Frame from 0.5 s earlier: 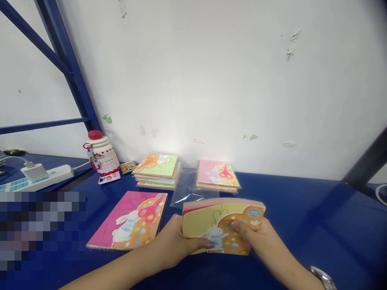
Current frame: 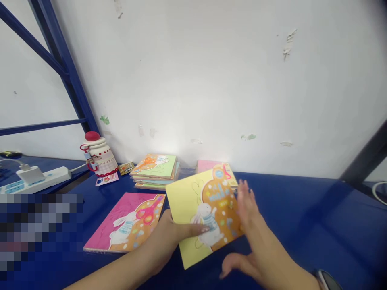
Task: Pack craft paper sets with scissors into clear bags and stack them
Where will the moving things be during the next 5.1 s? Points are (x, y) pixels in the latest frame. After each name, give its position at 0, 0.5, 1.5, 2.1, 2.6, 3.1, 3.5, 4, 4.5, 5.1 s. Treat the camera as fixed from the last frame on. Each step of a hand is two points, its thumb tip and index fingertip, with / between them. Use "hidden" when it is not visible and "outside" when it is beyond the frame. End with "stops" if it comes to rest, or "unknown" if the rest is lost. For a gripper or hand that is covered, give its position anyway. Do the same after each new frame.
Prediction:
yellow rabbit craft paper set: (204, 217) (210, 222) (248, 191) (258, 178) (261, 177) (263, 174) (240, 196) (228, 218) (226, 228) (229, 212)
clear plastic bag: (191, 189) (191, 189) (191, 189) (176, 155) (203, 162) (180, 164) (188, 164) (180, 184) (169, 177) (178, 187)
left hand: (209, 230)/(207, 205) (212, 242)/(221, 226) (188, 215)/(199, 191) (164, 189)/(183, 175) (171, 202)/(195, 194) (168, 194)/(185, 182) (169, 180)/(172, 172) (182, 190)/(181, 180) (158, 173)/(167, 168) (176, 186)/(184, 183)
right hand: (218, 253)/(241, 196) (244, 224)/(226, 202) (253, 190)/(250, 187) (264, 184)/(260, 176) (266, 183)/(263, 174) (269, 181)/(265, 173) (249, 197)/(240, 188) (231, 213)/(225, 211) (231, 219)/(221, 217) (235, 208)/(226, 207)

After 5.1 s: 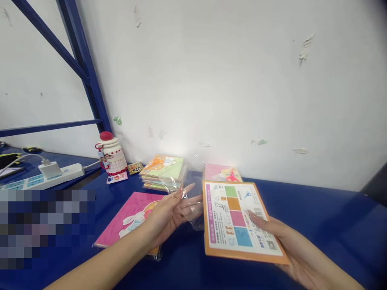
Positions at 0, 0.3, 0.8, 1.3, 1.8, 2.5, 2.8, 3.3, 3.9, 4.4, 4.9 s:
yellow rabbit craft paper set: (239, 219) (245, 214) (248, 210) (245, 208) (242, 204) (234, 206) (229, 214) (224, 222) (217, 217) (210, 210) (219, 224)
clear plastic bag: (189, 189) (191, 197) (192, 196) (190, 199) (188, 188) (182, 163) (186, 170) (200, 204) (219, 219) (213, 215) (221, 228)
left hand: (186, 188)/(193, 185) (189, 192)/(199, 190) (194, 197)/(205, 198) (198, 202)/(215, 210) (202, 207)/(217, 210) (200, 201)/(208, 192) (206, 214)/(209, 198) (198, 203)/(203, 196) (219, 238)/(221, 219) (208, 219)/(210, 202) (215, 238)/(221, 220)
right hand: (247, 215)/(235, 213) (250, 210)/(241, 212) (252, 207)/(246, 209) (253, 204)/(243, 203) (253, 205)/(243, 199) (237, 229)/(248, 268) (237, 239)/(249, 278) (233, 272)/(240, 289) (220, 271)/(220, 263) (232, 255)/(219, 237) (223, 273)/(223, 260)

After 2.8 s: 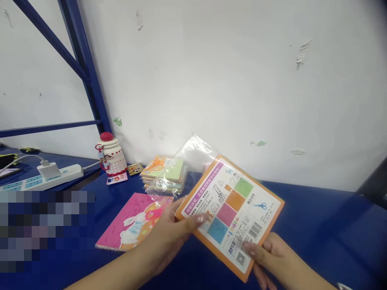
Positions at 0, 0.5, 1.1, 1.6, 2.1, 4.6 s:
yellow rabbit craft paper set: (230, 214) (225, 221) (218, 217) (211, 210) (221, 224) (221, 240)
clear plastic bag: (187, 171) (201, 204) (220, 219) (214, 215) (222, 228) (221, 240)
left hand: (208, 214)/(211, 198) (200, 204)/(204, 196) (221, 237)/(222, 219) (210, 219)/(211, 202) (217, 238)/(222, 220) (193, 224)/(202, 211)
right hand: (238, 239)/(250, 277) (235, 271)/(241, 288) (221, 271)/(222, 263) (233, 254)/(220, 237) (224, 272)/(224, 260) (209, 199)/(205, 198)

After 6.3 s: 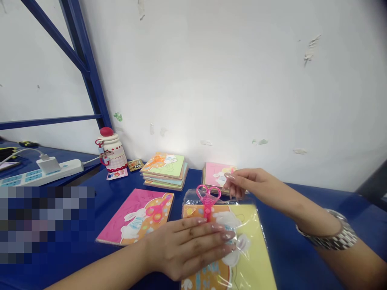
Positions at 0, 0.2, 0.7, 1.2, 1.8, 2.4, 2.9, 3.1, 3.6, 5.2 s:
yellow rabbit craft paper set: (226, 250) (227, 250) (226, 252) (226, 252) (231, 256) (238, 261) (235, 258) (233, 257) (235, 259) (211, 209)
clear plastic bag: (226, 243) (227, 244) (226, 246) (226, 246) (231, 250) (238, 255) (235, 252) (233, 250) (235, 253) (214, 220)
pink scissors: (208, 207) (207, 207) (211, 211) (211, 210) (211, 225) (215, 240) (214, 237) (214, 239) (216, 252) hidden
left hand: (206, 257)/(229, 250) (206, 258)/(229, 252) (208, 260)/(230, 255) (210, 261)/(232, 259) (213, 269)/(235, 276) (214, 285)/(235, 286) (212, 282)/(236, 289) (214, 279)/(239, 286) (206, 278)/(237, 278) (193, 205)/(206, 203)
right hand: (226, 176)/(228, 191) (230, 172)/(231, 184) (236, 168)/(231, 174) (222, 190)/(216, 196) (220, 195)/(216, 206) (219, 205)/(222, 224) (218, 192)/(220, 216) (217, 195)/(219, 220) (222, 213)/(218, 227) (266, 242)/(239, 165)

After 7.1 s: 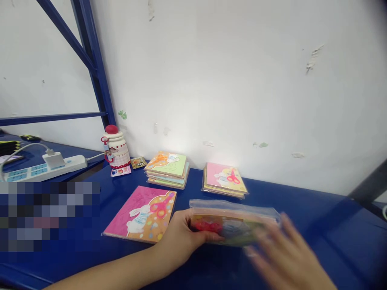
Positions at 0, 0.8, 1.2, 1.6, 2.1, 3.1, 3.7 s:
yellow rabbit craft paper set: (233, 227) (219, 228) (225, 225) (224, 228) (224, 243) (226, 175) (222, 173)
clear plastic bag: (233, 222) (219, 228) (225, 225) (224, 228) (224, 243) (226, 175) (222, 173)
pink scissors: (207, 228) (199, 233) (201, 232) (197, 230) (187, 241) (222, 168) (217, 166)
left hand: (224, 239)/(223, 223) (206, 210)/(198, 184) (202, 208)/(194, 184) (200, 203)/(191, 180) (197, 197)/(188, 181) (193, 188)/(187, 177) (191, 190)/(191, 180)

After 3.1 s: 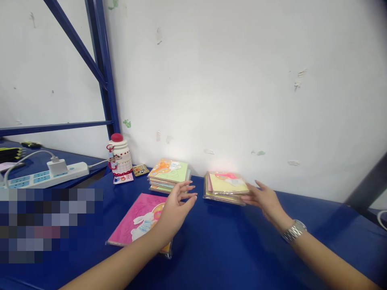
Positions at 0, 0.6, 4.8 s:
right hand: (244, 184)/(253, 181) (239, 187)/(253, 182) (262, 205)/(253, 190)

